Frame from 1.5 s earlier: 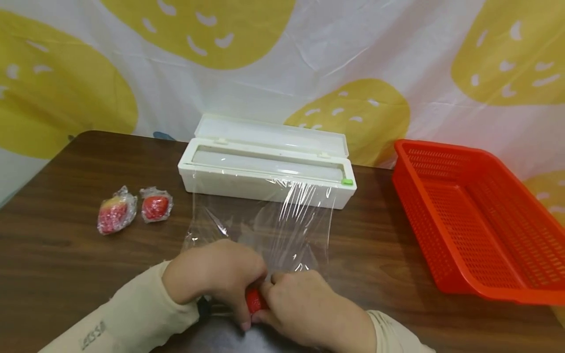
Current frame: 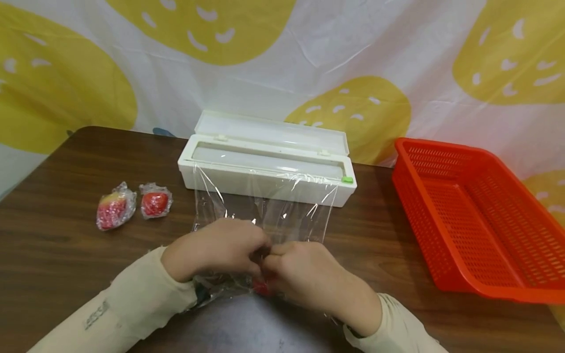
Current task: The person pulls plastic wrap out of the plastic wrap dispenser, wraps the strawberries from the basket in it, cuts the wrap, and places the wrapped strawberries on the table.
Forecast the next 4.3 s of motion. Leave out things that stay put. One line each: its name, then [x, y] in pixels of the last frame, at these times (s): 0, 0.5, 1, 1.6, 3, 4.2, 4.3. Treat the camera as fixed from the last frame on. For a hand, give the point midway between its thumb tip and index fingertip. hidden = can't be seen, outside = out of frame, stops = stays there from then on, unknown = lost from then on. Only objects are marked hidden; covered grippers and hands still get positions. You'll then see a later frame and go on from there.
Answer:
red strawberry: [262, 285] [266, 280] [270, 267] [276, 251] [274, 230] [276, 219] [276, 219]
clear plastic wrap sheet: [261, 235] [266, 230] [267, 226] [269, 216] [270, 210] [274, 215] [274, 215]
left hand: [259, 266] [259, 262] [264, 268] [271, 246] [272, 227] [274, 218] [274, 218]
right hand: [264, 275] [267, 263] [278, 255] [281, 245] [275, 240] [335, 174] [339, 174]

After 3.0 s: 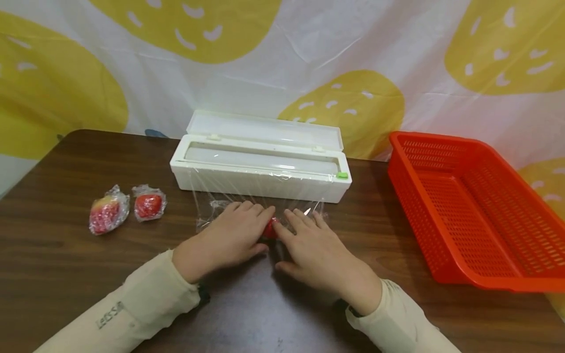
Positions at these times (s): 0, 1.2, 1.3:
red strawberry: [269, 228] [272, 217] [272, 217]
right hand: [271, 238] [330, 171] [334, 171]

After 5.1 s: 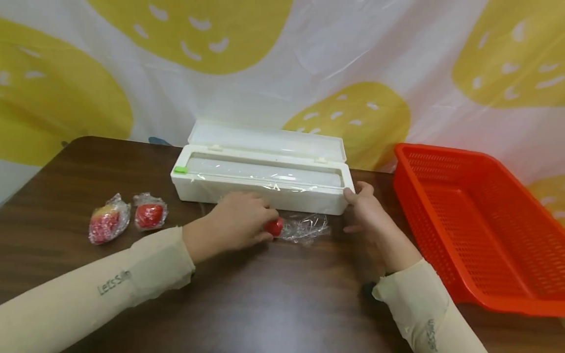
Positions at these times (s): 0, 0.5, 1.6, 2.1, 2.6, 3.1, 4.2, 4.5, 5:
red strawberry: [273, 227] [275, 223] [278, 237] [280, 230] [283, 224] [282, 227] [296, 242] [295, 230] [287, 213]
clear plastic wrap sheet: [279, 224] [280, 222] [277, 230] [280, 227] [284, 224] [286, 226] [287, 268] [287, 256] [272, 250]
left hand: [268, 226] [272, 223] [277, 231] [272, 219] [278, 220] [277, 227] [291, 233] [288, 224] [279, 207]
right hand: [344, 183] [301, 208] [278, 241] [283, 223] [288, 222] [294, 221] [293, 203] [284, 212] [280, 217]

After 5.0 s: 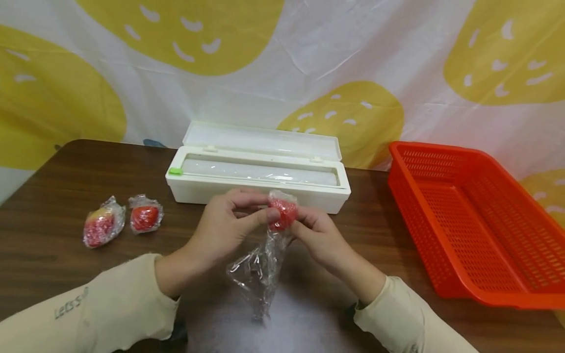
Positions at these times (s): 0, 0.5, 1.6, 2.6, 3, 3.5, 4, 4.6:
red strawberry: [282, 213] [279, 206] [264, 165] [281, 236] [261, 206] [270, 239] [266, 245] [261, 252]
clear plastic wrap sheet: [268, 250] [267, 241] [257, 208] [285, 223] [266, 202] [270, 229] [266, 239] [261, 252]
left hand: [274, 206] [270, 195] [258, 160] [277, 227] [259, 201] [266, 231] [264, 220] [259, 226]
right hand: [276, 217] [264, 216] [227, 249] [281, 205] [277, 212] [266, 214] [252, 220] [251, 236]

